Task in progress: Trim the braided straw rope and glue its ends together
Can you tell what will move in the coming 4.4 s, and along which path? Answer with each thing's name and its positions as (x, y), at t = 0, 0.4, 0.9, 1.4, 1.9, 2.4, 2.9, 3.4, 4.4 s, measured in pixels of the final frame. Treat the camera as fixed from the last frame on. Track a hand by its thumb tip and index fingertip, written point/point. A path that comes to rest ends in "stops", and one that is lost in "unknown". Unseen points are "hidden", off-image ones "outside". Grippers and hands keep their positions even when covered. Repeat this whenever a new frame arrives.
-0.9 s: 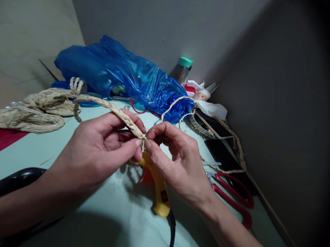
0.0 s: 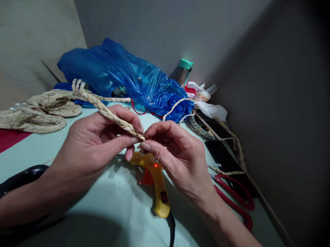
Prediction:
short braided straw rope: (98, 104) (99, 105) (106, 102) (118, 102) (128, 98) (151, 92) (164, 93) (161, 105) (157, 100)
left hand: (142, 133)/(141, 131) (142, 137)/(141, 132) (138, 138)/(142, 133) (146, 137)/(149, 131) (144, 136)/(144, 128) (146, 133)/(141, 122) (144, 133)/(139, 122) (148, 132)/(140, 124) (145, 134)/(142, 117)
right hand: (141, 144)/(146, 143) (138, 147)/(144, 144) (139, 148)/(145, 146) (142, 151)/(148, 150) (144, 148)/(157, 148) (145, 144)/(154, 147) (144, 142)/(151, 142) (148, 142)/(148, 141) (149, 140)/(147, 142)

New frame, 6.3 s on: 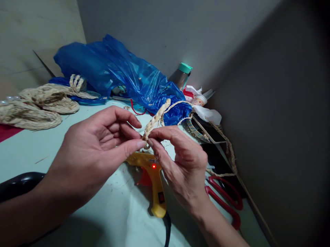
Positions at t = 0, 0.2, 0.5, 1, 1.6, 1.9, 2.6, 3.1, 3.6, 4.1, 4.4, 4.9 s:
short braided straw rope: (162, 110) (162, 112) (162, 114) (164, 115) (162, 115) (160, 115) (171, 116) (176, 135) (177, 128) (178, 127) (175, 124) (174, 127)
left hand: (146, 139)/(142, 127) (147, 139)/(144, 127) (147, 139)/(144, 131) (146, 136)/(144, 128) (147, 135)/(148, 133) (144, 136)/(147, 136) (140, 136)/(144, 131) (140, 136)/(143, 131) (143, 138)/(140, 130) (148, 137)/(141, 125) (148, 136)/(145, 123) (145, 137)/(139, 125)
right hand: (151, 140)/(147, 141) (153, 141)/(149, 145) (154, 142)/(148, 145) (152, 138)/(155, 144) (149, 137)/(151, 139) (147, 142)/(149, 145) (150, 145)/(145, 141) (150, 146)/(144, 140) (144, 148)/(145, 144) (148, 145)/(148, 140) (148, 143)/(150, 142) (150, 144)/(147, 144)

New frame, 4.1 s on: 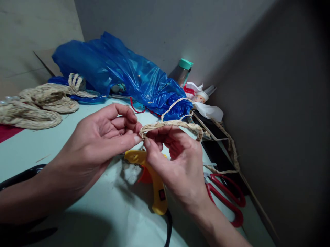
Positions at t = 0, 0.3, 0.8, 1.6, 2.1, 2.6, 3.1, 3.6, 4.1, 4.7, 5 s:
short braided straw rope: (178, 123) (175, 120) (173, 123) (157, 117) (161, 118) (166, 124) (158, 119) (156, 118) (156, 119) (162, 119) (165, 120)
left hand: (147, 134)/(139, 122) (147, 133)/(143, 120) (144, 135)/(137, 122) (144, 137)/(138, 131) (144, 136)/(138, 134) (142, 137)/(136, 129) (144, 138)/(134, 130) (144, 135)/(137, 130) (143, 134)/(135, 130) (147, 136)/(148, 132) (144, 138)/(144, 136)
right hand: (147, 142)/(147, 137) (147, 140)/(149, 139) (150, 141)/(146, 142) (151, 141)/(148, 145) (150, 142)/(148, 146) (149, 143)/(146, 148) (152, 142)/(150, 147) (147, 141)/(146, 144) (143, 137)/(147, 143) (149, 138)/(150, 140) (150, 140)/(150, 143)

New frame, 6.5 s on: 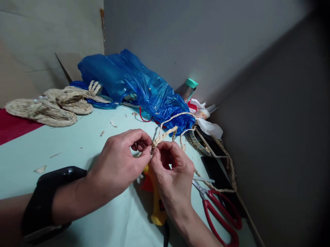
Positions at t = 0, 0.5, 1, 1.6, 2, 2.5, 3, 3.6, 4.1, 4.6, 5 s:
short braided straw rope: (167, 133) (167, 132) (170, 134) (167, 134) (169, 135) (172, 137) (175, 141) (168, 133) (166, 133) stops
left hand: (148, 146)/(152, 148) (152, 145)/(156, 148) (153, 143)/(152, 141) (147, 143)/(149, 143) (148, 143)/(153, 141) (151, 144)/(156, 137) (146, 148)/(151, 145) (152, 142)/(156, 140) (154, 145)/(154, 149) (152, 147)/(152, 145) (154, 144)/(151, 138)

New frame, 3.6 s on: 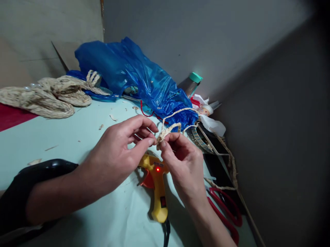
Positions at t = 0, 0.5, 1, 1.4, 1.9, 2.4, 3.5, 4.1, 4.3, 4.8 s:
short braided straw rope: (171, 128) (169, 127) (169, 126) (169, 125) (167, 125) (164, 120) (147, 95) (147, 88) (142, 89) (140, 80)
left hand: (155, 137)/(159, 135) (156, 140)/(157, 144) (154, 142)/(154, 140) (156, 139)/(153, 132) (154, 139)/(156, 136) (159, 134)/(163, 130) (161, 129)/(146, 104) (168, 114)/(159, 107) (176, 122)/(167, 121) (165, 125)/(158, 121)
right hand: (158, 144)/(160, 145) (155, 147)/(157, 147) (156, 146)/(156, 149) (157, 145)/(159, 148) (158, 144)/(154, 147) (159, 149)/(151, 144) (156, 141)/(151, 153) (164, 142)/(162, 144) (168, 143)/(165, 143) (173, 144)/(166, 151)

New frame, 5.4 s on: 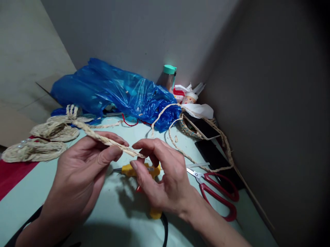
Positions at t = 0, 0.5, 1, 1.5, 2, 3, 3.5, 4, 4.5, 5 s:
short braided straw rope: (89, 131) (95, 133) (92, 128) (91, 125) (90, 131) (143, 121) (138, 121) (133, 123) (129, 136) (127, 150)
left hand: (125, 143)/(118, 140) (125, 147)/(121, 141) (132, 154)/(125, 139) (132, 158)/(127, 135) unknown
right hand: (135, 161)/(133, 155) (135, 159)/(131, 157) (135, 160)/(131, 161) (133, 156)/(134, 160) (133, 154)/(136, 160) (135, 156)/(131, 160) (138, 155)/(138, 160) (141, 154)/(140, 157) (142, 157)/(136, 159) (144, 145)/(142, 146)

